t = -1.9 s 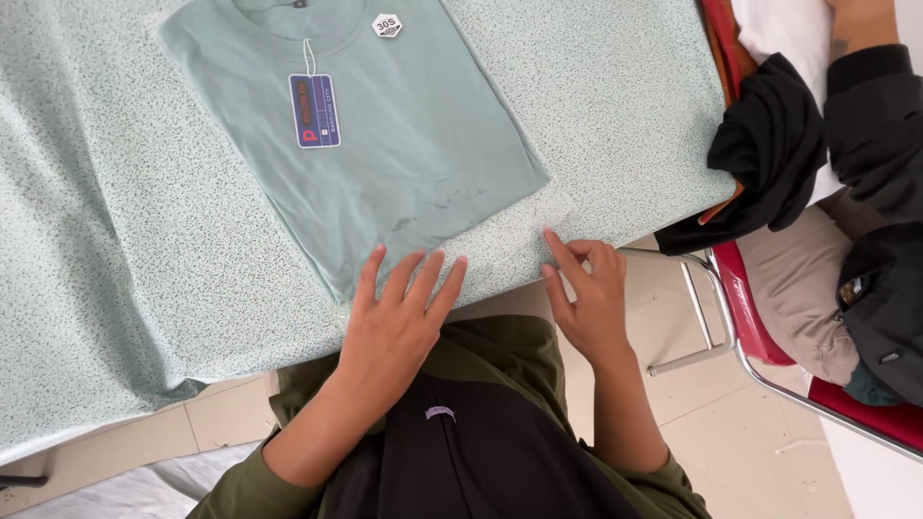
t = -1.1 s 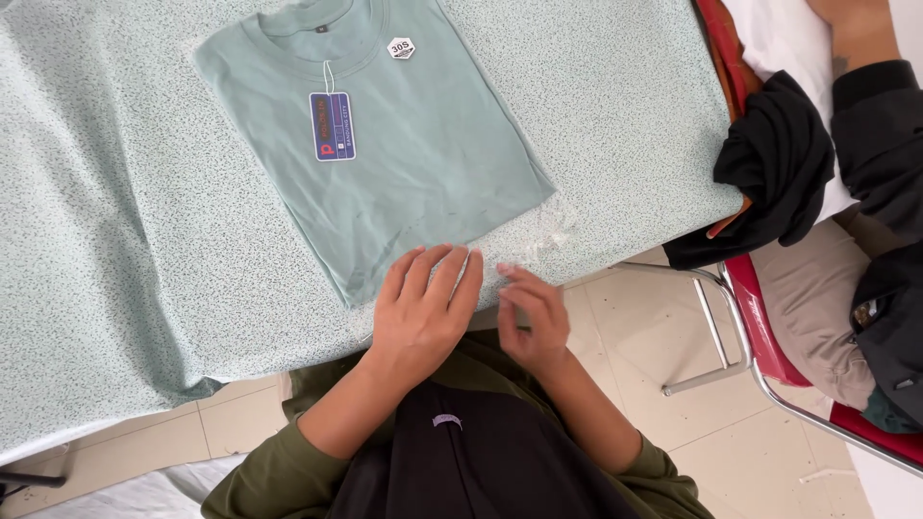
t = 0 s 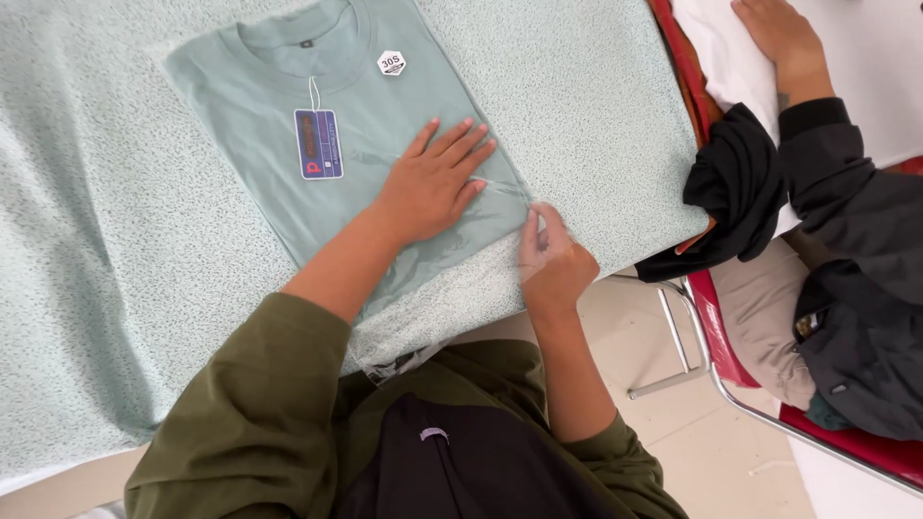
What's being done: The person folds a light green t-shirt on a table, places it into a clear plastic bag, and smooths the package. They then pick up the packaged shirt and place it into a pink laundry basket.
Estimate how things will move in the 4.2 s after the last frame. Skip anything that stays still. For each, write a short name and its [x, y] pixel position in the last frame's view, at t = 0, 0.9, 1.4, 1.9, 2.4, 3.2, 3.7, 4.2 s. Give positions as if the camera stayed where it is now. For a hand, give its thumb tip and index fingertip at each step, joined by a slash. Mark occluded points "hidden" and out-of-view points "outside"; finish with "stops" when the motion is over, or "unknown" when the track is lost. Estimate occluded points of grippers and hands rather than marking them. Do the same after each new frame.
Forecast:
light green t-shirt in clear bag: [361, 161] [346, 157] [339, 155] [339, 156] [338, 157] [357, 170] [353, 174] [343, 193]
left hand: [482, 183]/[493, 146] [485, 184]/[487, 141] [487, 187]/[486, 151] [486, 188]/[487, 149] [451, 219]/[447, 177] [347, 343]/[339, 354] [288, 350]/[276, 357] [272, 369]/[239, 336]
right hand: [536, 216]/[533, 209] [536, 211]/[534, 209] [506, 229]/[515, 196] [512, 228]/[523, 191] [613, 266]/[598, 261] [542, 219]/[549, 219] [528, 252]/[529, 259] [505, 280]/[509, 268]

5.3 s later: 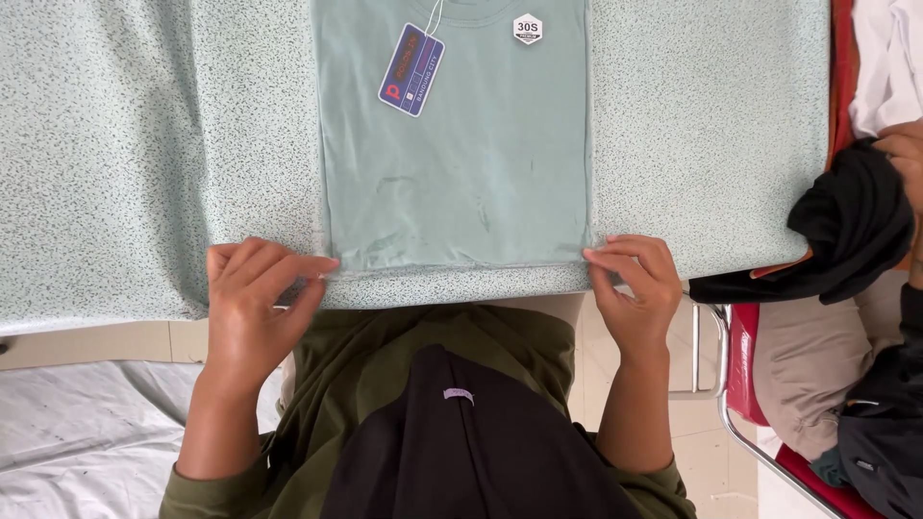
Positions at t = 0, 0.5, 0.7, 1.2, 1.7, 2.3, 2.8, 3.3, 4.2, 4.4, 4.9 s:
left hand: [312, 267]/[331, 272] [426, 226]/[435, 200] [456, 225]/[442, 149] [469, 243]/[460, 149] [481, 247]/[471, 167] [478, 247]/[481, 169] [474, 212]/[473, 134] [446, 11]/outside outside outside outside
right hand: [596, 247]/[586, 257] [547, 220]/[542, 179] [498, 212]/[499, 155] [466, 214]/[459, 157] [461, 184]/[441, 123] [472, 50]/outside [476, 8]/outside [475, 4]/outside [384, 164]/[349, 85] [432, 72]/[415, 1] outside

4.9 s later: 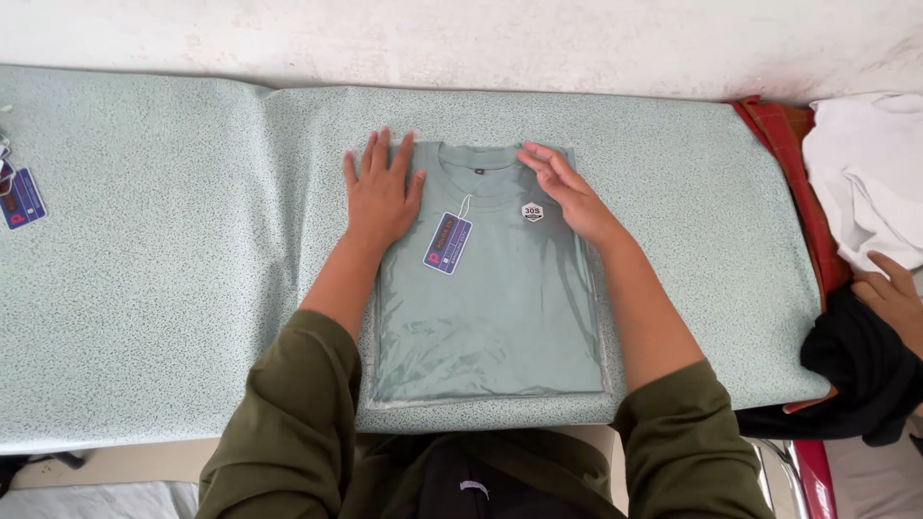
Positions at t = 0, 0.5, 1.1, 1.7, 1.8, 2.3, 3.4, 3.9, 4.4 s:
left hand: [422, 172]/[417, 137] [516, 250]/[527, 224] [517, 252]/[517, 229] [517, 253]/[514, 195] [517, 253]/[512, 194] [518, 255]/[511, 194] [456, 181]/[434, 144] [459, 184]/[434, 155] unknown
right hand: [545, 173]/[523, 145] [541, 173]/[522, 150] [540, 175]/[522, 155] [526, 209]/[524, 179] [524, 200]/[522, 177] [521, 195]/[517, 174] [502, 203]/[514, 158] [506, 311]/[493, 258] [491, 392]/[474, 348]

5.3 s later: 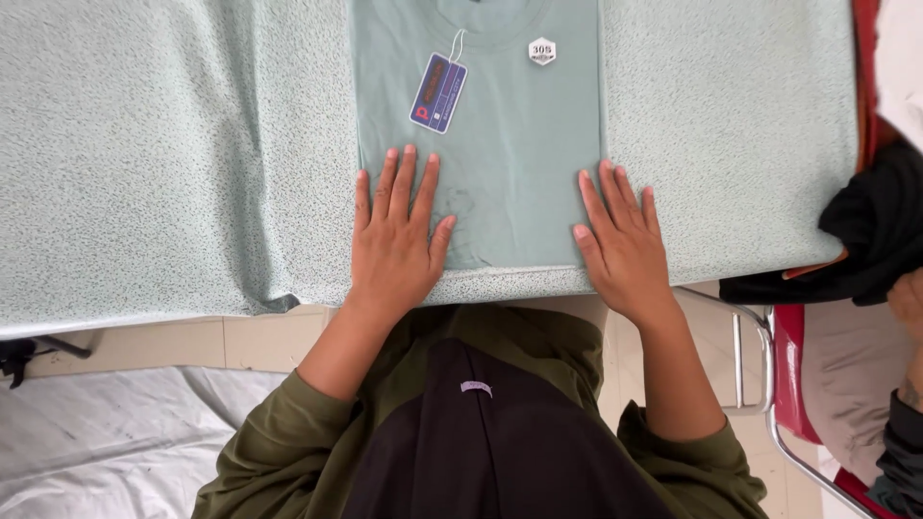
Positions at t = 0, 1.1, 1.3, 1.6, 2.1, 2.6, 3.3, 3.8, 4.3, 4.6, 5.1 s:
light green t-shirt in clear bag: [480, 123] [492, 149] [484, 201] [498, 155] [522, 161] [521, 144] stops
empty clear plastic bag: hidden hidden hidden hidden hidden hidden hidden outside outside outside [425, 71]
left hand: [456, 219]/[436, 159] [327, 212]/[395, 195] [292, 165]/[363, 141] [328, 166]/[317, 134] [359, 200]/[334, 153] [53, 329]/[48, 315] outside outside outside outside [522, 225]/[517, 230]
right hand: [574, 229]/[580, 177] [489, 273]/[453, 253] [534, 321]/[496, 322] [631, 255]/[584, 250] [664, 200]/[685, 164] [518, 147]/[531, 94] [92, 335]/outside [70, 329]/outside [74, 331]/outside [129, 328]/[42, 287] [636, 78]/[637, 55]

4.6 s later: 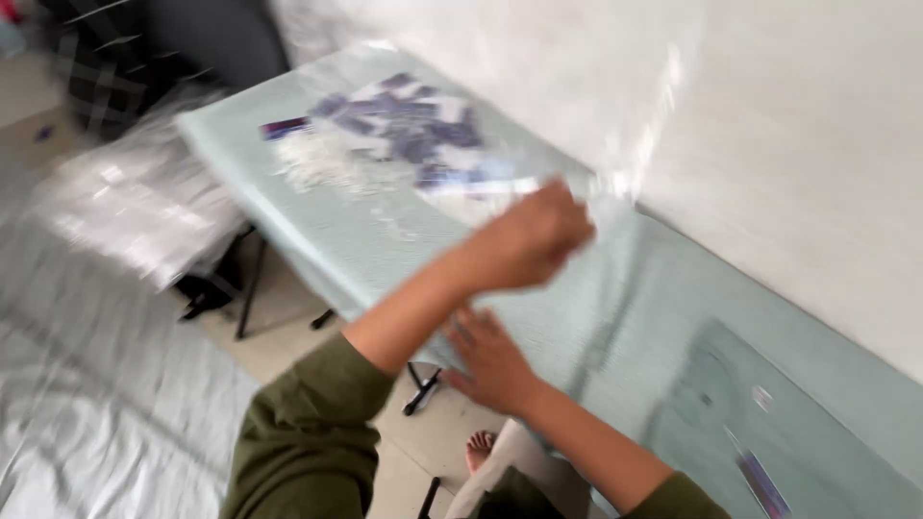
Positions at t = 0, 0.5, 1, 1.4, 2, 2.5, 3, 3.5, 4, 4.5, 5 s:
empty clear plastic bag: [562, 123] [711, 377] [711, 433] [730, 445] [740, 442] [741, 435] [737, 437] [741, 437] [644, 313] [547, 258] [539, 253]
left hand: [561, 245]/[560, 251] outside outside [734, 307]/[700, 304] [749, 298]/[733, 302] [737, 278]/[747, 294] [753, 297]/[745, 303] [742, 280]/[750, 293] [629, 185]/[627, 203] [549, 192]/[511, 153] [542, 263]/[522, 216]
right hand: [446, 387]/[442, 330] outside outside outside outside outside outside outside outside outside outside

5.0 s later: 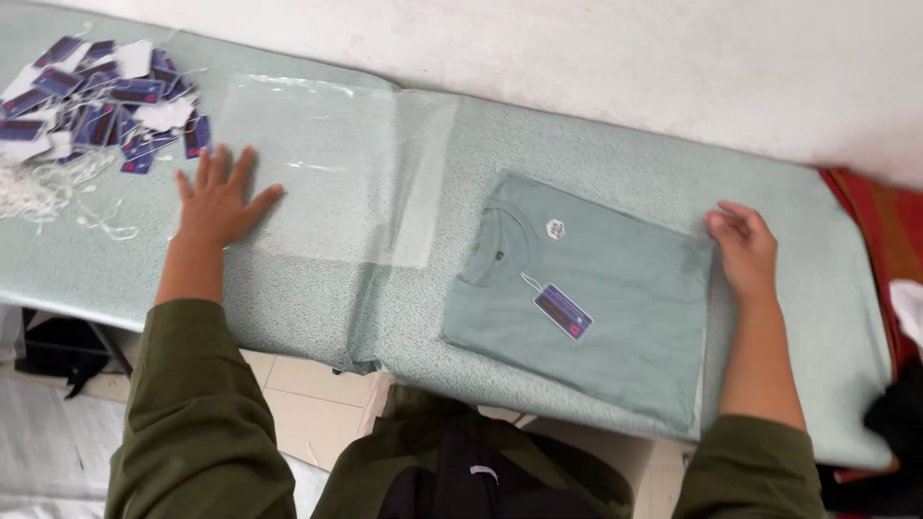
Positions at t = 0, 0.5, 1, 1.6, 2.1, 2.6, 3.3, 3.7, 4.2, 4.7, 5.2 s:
empty clear plastic bag: [325, 170] [296, 161] [296, 161] [296, 161] [281, 165] [351, 173] [331, 172] [352, 182] stops
blue hang tag with string: hidden hidden hidden hidden hidden hidden hidden hidden [179, 118] [177, 110] [300, 157]
left hand: [280, 186]/[246, 144] [498, 322]/[504, 284] [534, 313]/[536, 265] [515, 285]/[516, 254] [413, 174]/[378, 126] [455, 210]/[457, 160] [458, 226]/[429, 175] [220, 156]/[219, 146] [184, 137]/[167, 105] [170, 93]/[164, 104] [347, 83]/[346, 67]
right hand: [713, 219]/[719, 206] [642, 308]/[657, 274] [651, 320]/[674, 285] [659, 325]/[682, 289] [658, 324]/[682, 289] [657, 323]/[680, 287] [640, 323]/[664, 294] [652, 328]/[673, 295] stops

